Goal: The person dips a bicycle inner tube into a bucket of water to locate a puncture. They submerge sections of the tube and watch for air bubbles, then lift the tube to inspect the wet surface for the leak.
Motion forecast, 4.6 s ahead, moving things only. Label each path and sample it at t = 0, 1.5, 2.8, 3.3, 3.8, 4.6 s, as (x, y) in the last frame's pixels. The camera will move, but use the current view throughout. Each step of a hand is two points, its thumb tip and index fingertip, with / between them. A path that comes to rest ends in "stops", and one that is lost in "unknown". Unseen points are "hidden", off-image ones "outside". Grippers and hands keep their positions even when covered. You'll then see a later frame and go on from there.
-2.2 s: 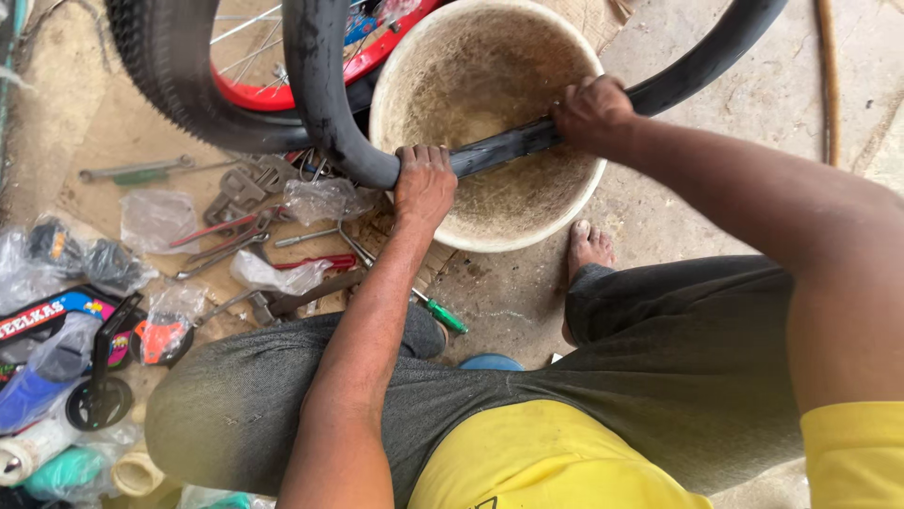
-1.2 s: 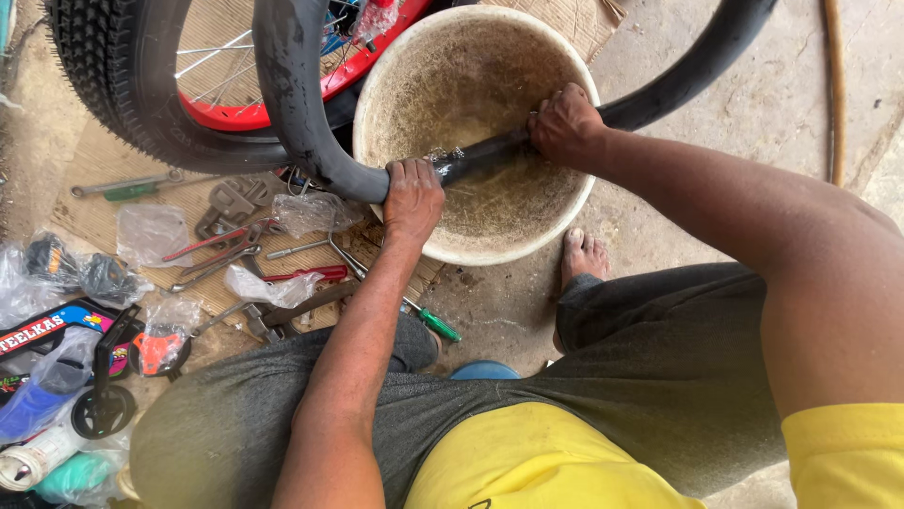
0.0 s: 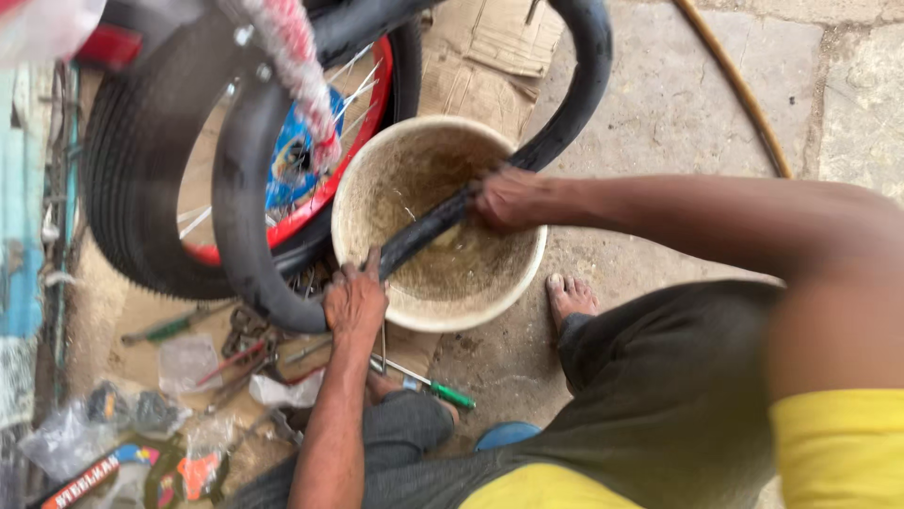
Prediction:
black bicycle inner tube: (427, 229) (455, 187) (445, 227) (451, 240) (442, 262) (392, 228)
left hand: (385, 283)/(372, 247) (350, 317)/(340, 279) (384, 273)/(382, 260) (401, 280)/(397, 269) (291, 186)/(249, 151) (328, 143)/(318, 153)
right hand: (484, 211)/(502, 218) outside (514, 201)/(497, 210) (469, 260)/(478, 265) (457, 267)/(453, 265) (365, 76)/(362, 70)

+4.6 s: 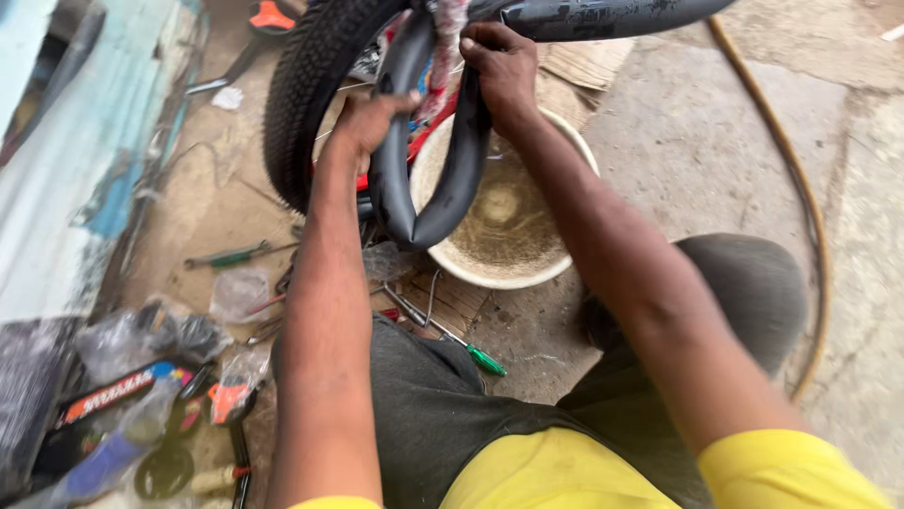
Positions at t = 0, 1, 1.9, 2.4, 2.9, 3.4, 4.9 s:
black bicycle inner tube: (452, 191) (412, 170) (524, 208) (517, 200) (513, 195) (519, 198) (526, 220)
left hand: (415, 96)/(397, 107) (429, 265)/(408, 248) (465, 192)/(451, 195) (453, 182)/(435, 178) (452, 173)/(416, 168) (450, 171)/(413, 169) (472, 244)/(465, 227)
right hand: (464, 41)/(462, 35) (448, 52)/(440, 29) (678, 70)/(675, 93) (622, 111)/(626, 116) (608, 131)/(612, 132) (606, 140)/(610, 143) (594, 129)/(596, 123)

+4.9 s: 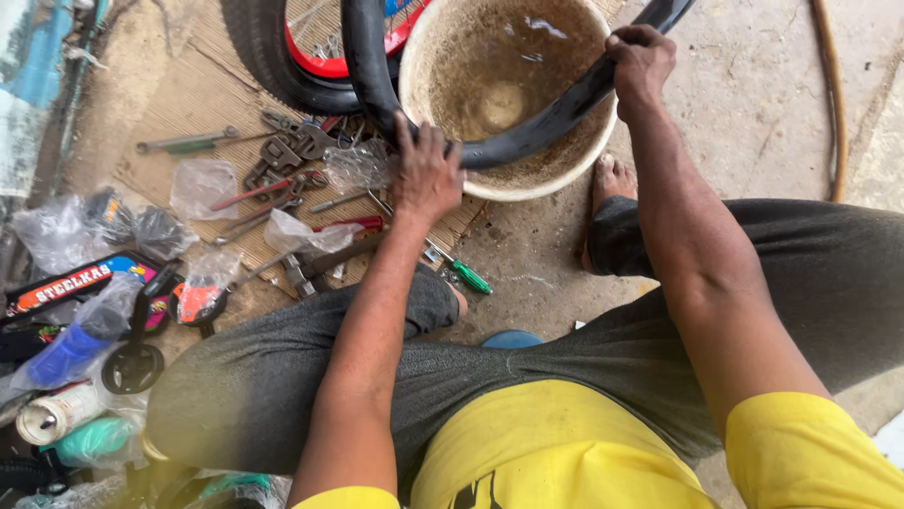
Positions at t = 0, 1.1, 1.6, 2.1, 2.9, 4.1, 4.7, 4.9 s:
black bicycle inner tube: (520, 141) (511, 127) (518, 125) (514, 126) (499, 121) (476, 136) (418, 171) (411, 176)
left hand: (458, 163)/(452, 143) (455, 146)/(449, 133) (451, 153)/(446, 149) (443, 146)/(452, 129) (448, 153)/(467, 128) (433, 162)/(439, 135) (369, 153)/(391, 167) (348, 147)/(358, 156)
right hand: (610, 39)/(613, 33) (564, 95)/(570, 88) (570, 94)/(573, 89) (570, 94)/(574, 87) (548, 113)/(547, 107) (503, 95)/(509, 87) (447, 134)/(454, 128) (441, 161)/(446, 154)

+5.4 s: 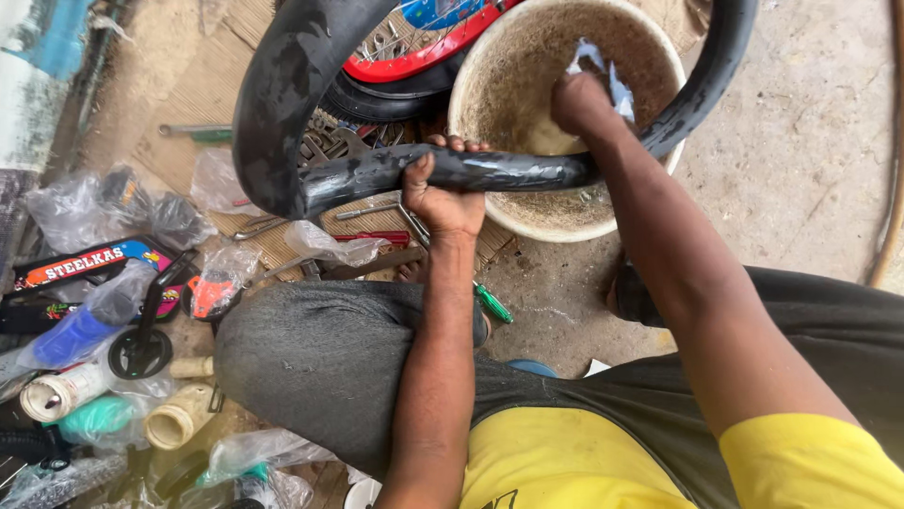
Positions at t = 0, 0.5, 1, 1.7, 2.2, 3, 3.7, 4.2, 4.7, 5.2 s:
black bicycle inner tube: (487, 171) (502, 156) (509, 158) (545, 164) (525, 163) (514, 152) (512, 152) (513, 152) (530, 162) (518, 163)
left hand: (430, 160)/(442, 144) (444, 146)/(454, 129) (454, 148)/(462, 126) (458, 155)/(467, 130) (449, 157)/(457, 129) (459, 151)/(468, 121) (455, 151)/(467, 119) (452, 154)/(459, 126) (459, 159)/(468, 135) (458, 153)/(468, 126)
right hand: (563, 105)/(561, 107) (537, 111)/(536, 112) (549, 204)/(548, 197) (522, 230)/(512, 209) (542, 216)/(538, 208) (567, 168)/(564, 168) (556, 134)/(559, 132) (530, 221)/(529, 217) (528, 227)/(522, 225) (570, 169)/(573, 161)

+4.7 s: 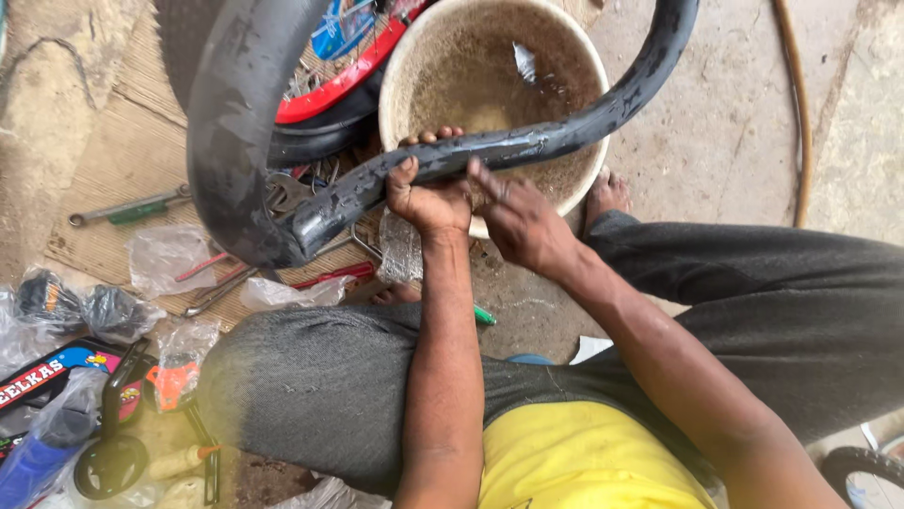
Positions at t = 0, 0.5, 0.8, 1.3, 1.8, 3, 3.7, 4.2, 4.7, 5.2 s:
black bicycle inner tube: (480, 150) (469, 153) (469, 149) (456, 147) (462, 138) (458, 141) (436, 144) (445, 157) (456, 172) outside
left hand: (410, 163)/(412, 138) (409, 157)/(411, 128) (413, 159)/(414, 129) (411, 160)/(412, 127) (413, 154)/(414, 120) (414, 154)/(417, 119) (397, 150)/(398, 124) (405, 158)/(407, 140) (419, 170)/(415, 155) (504, 185)/(441, 128)
right hand: (493, 214)/(488, 213) (513, 154)/(513, 145) (530, 198)/(524, 189) (490, 147)/(495, 138) (497, 138)/(499, 130) (485, 142)/(487, 135) (469, 145)/(465, 122) (470, 151)/(463, 133) (499, 183)/(495, 112) outside

